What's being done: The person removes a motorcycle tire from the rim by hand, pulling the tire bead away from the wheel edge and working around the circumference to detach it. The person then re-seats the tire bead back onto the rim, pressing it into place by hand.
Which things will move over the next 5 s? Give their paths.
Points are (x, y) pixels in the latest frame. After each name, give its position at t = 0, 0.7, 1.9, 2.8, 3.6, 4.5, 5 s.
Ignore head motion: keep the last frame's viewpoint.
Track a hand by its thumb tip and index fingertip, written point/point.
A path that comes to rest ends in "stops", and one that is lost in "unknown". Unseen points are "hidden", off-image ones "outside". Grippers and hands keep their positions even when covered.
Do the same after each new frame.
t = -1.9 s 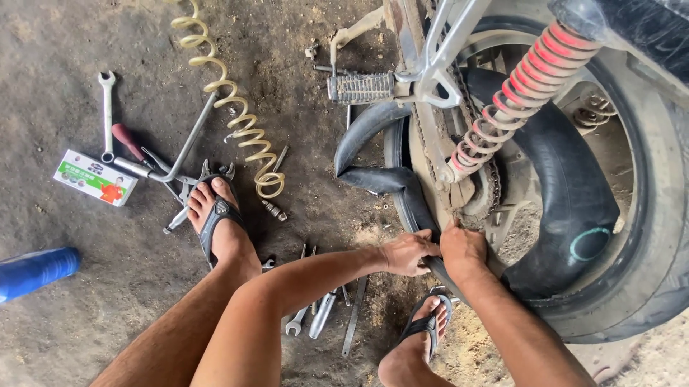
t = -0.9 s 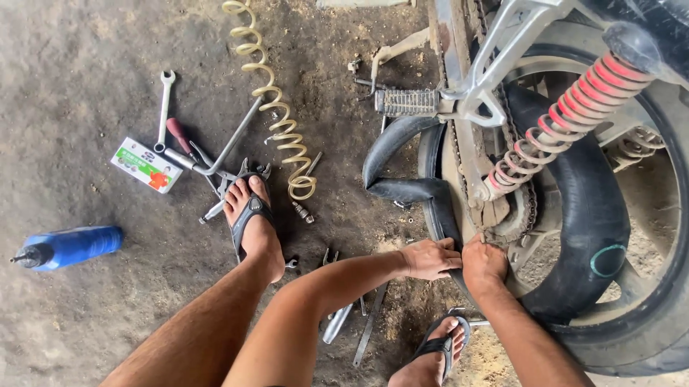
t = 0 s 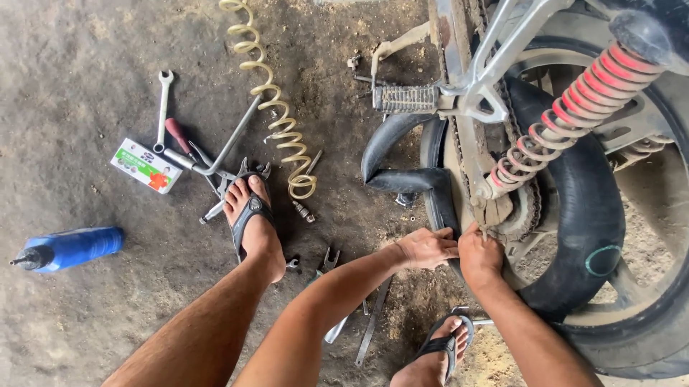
black rubber inner tube: (588, 199) (588, 193) (587, 194) (592, 195) (598, 198) (603, 198) (603, 200)
motorcycle wheel with black tire: (571, 204) (573, 198) (572, 199) (586, 200) (584, 202) (578, 197) (572, 197)
left hand: (449, 264)/(448, 257) (456, 267)/(452, 261) (446, 260)/(462, 259) (465, 286)/(484, 274) (469, 306)/(470, 293) (473, 313)/(474, 299) (474, 308)/(481, 291)
right hand: (473, 236)/(479, 230) (477, 247)/(478, 243) (482, 298)/(482, 277) (493, 299)/(499, 308) (495, 278)/(495, 284) (505, 279)/(511, 267) (502, 274)/(504, 278)

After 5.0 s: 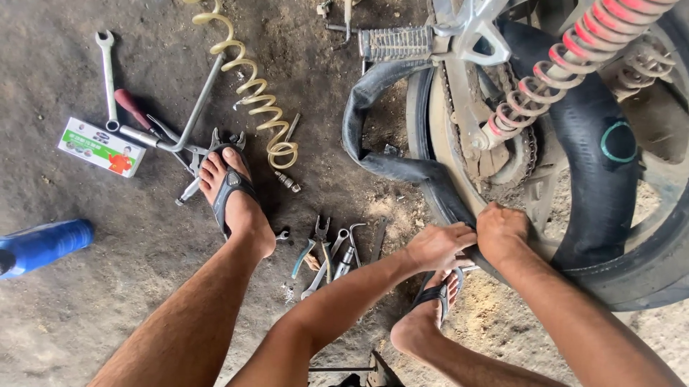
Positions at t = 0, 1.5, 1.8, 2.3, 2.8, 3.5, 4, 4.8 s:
black rubber inner tube: (598, 145) (585, 140) (583, 139) (580, 159) stops
motorcycle wheel with black tire: (565, 145) (568, 140) (568, 145) (593, 178) stops
left hand: (469, 261)/(474, 245) (469, 260)/(470, 243) (432, 222)/(434, 217) (403, 193)/(404, 196) (465, 216)/(465, 212) (527, 234)/(522, 227) (522, 231)/(517, 226) (518, 231)/(519, 225)
right hand: (492, 226)/(494, 230) (490, 222)/(496, 224) (487, 232)/(486, 228) (460, 350)/(451, 313) (506, 358)/(493, 307) (526, 342)/(521, 298) (531, 343)/(529, 296) (530, 342)/(527, 296)

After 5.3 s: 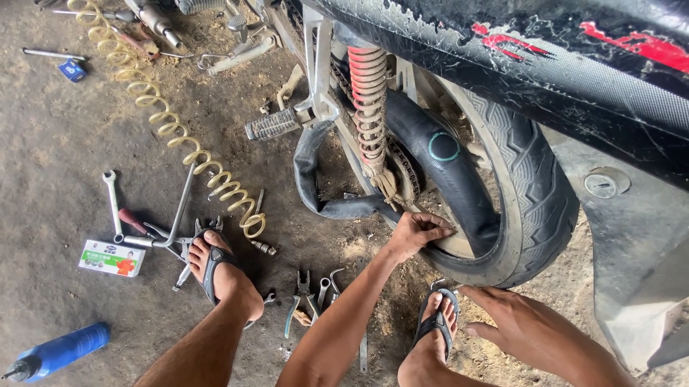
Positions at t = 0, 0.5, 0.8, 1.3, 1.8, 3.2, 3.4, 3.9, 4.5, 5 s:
black rubber inner tube: (449, 159) (449, 159) (449, 159) (449, 159) (449, 159) (449, 159) (449, 159) (449, 159) (449, 159) (456, 108)
motorcycle wheel with black tire: (472, 172) (472, 172) (472, 172) (472, 172) (472, 172) (472, 172) (472, 172) (465, 168) (461, 165) (460, 164)
left hand: (447, 233)/(448, 228) (448, 232)/(449, 228) (451, 232)/(446, 227) (448, 234)/(451, 229) (448, 233)/(448, 209) (452, 235)/(449, 213) (431, 222)/(434, 223) (441, 213)/(437, 180) (445, 213)/(452, 181) (325, 193)/(298, 190)
right hand: (469, 331)/(461, 289) (467, 332)/(461, 288) (467, 332)/(461, 289) (469, 333)/(463, 289) (471, 335)/(464, 291) (475, 331)/(474, 292) (493, 311)/(518, 316) (484, 296)/(525, 258) (478, 286)/(553, 252) (492, 274)/(574, 234)

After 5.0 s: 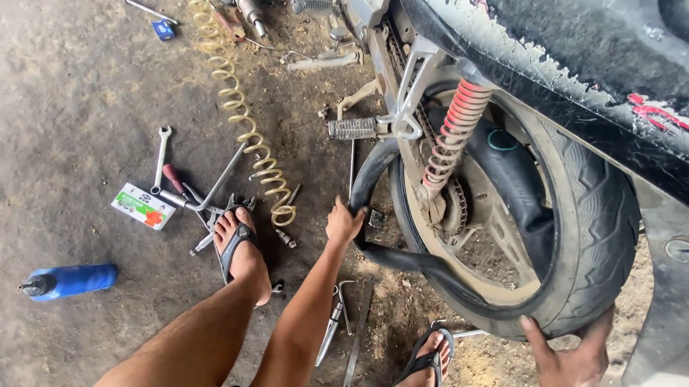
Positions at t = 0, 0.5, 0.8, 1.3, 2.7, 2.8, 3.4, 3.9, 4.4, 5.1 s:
black rubber inner tube: (506, 161) (390, 230) (400, 232) (403, 214) (400, 248) (400, 249) (391, 219) (389, 224) (399, 235) (400, 235)
left hand: (364, 205)/(337, 195) (396, 216)/(380, 217) (404, 223)/(399, 225) (380, 155)/(365, 139) (442, 314)/(446, 283) (444, 316)/(447, 287) (443, 315)/(438, 302) (445, 310)/(453, 287) (452, 321)/(455, 290) (454, 317)/(449, 304)
right hand: (525, 319)/(612, 302) (553, 300)/(637, 274) (525, 297)/(606, 287) (436, 283)/(429, 266) (458, 293)/(462, 298) (447, 287)/(450, 288) (416, 217)/(418, 221) (414, 237)/(415, 226) (415, 250)/(425, 238) (414, 279)/(425, 265)

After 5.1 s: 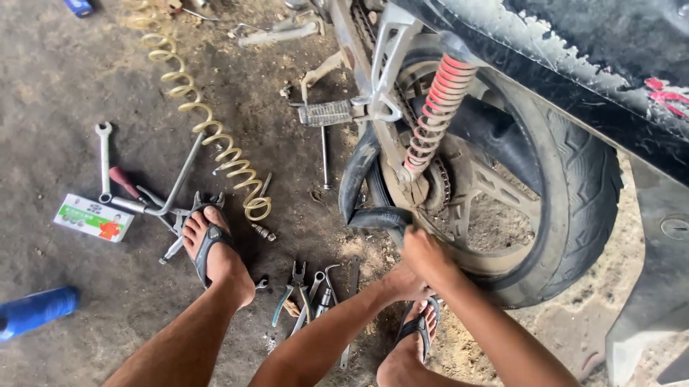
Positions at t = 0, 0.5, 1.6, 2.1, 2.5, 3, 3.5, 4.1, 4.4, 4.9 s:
black rubber inner tube: (382, 217) (389, 241) (377, 193) (377, 206) (371, 209) (369, 210) (361, 195) (380, 213) (376, 212) (387, 221)
motorcycle wheel with black tire: (498, 183) (500, 174) (498, 176) (496, 172) (495, 171) (496, 169) (495, 174) (498, 168) stops
left hand: (441, 289)/(435, 277) (472, 293)/(473, 284) (341, 169)/(336, 166) (429, 285)/(429, 261) (426, 285)/(423, 264) (430, 291)/(430, 261) (435, 291)/(431, 282) (458, 303)/(452, 288) (450, 323)/(452, 297) (393, 218)/(378, 211)
right hand: (400, 259)/(409, 244) (433, 302)/(440, 275) (431, 251)/(445, 245) (434, 238)/(434, 246) (436, 237)/(434, 248) (432, 256)/(435, 266) (390, 213)/(392, 215) (414, 241)/(416, 249) (416, 254)/(416, 264) (445, 274)/(445, 284)

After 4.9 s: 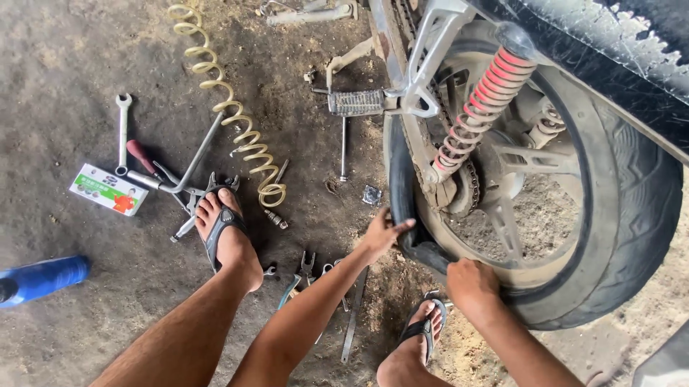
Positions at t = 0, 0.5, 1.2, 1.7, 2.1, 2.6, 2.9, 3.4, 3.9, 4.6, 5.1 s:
black rubber inner tube: (406, 220) (422, 215) (410, 207) (400, 210) (405, 208) (413, 209) (412, 209) (416, 211) (422, 211) (414, 212) (411, 208)
left hand: (414, 219)/(398, 209) (424, 196)/(417, 199) (431, 279)/(432, 254) (440, 294)/(437, 269) (460, 309)/(457, 287) (491, 325)/(494, 301) (480, 324)/(476, 311) (448, 311)/(458, 293) (420, 269)/(426, 241) (449, 310)/(439, 290) (451, 307)/(442, 285)
right hand: (461, 281)/(459, 291) (467, 272)/(466, 271) (454, 244)/(454, 248) (451, 265)/(455, 270) (426, 249)/(432, 235) (431, 247)/(442, 248) (443, 243)/(437, 242) (440, 249)/(438, 257) (453, 266)/(453, 270) (424, 238)/(432, 242) (412, 217)/(417, 218)

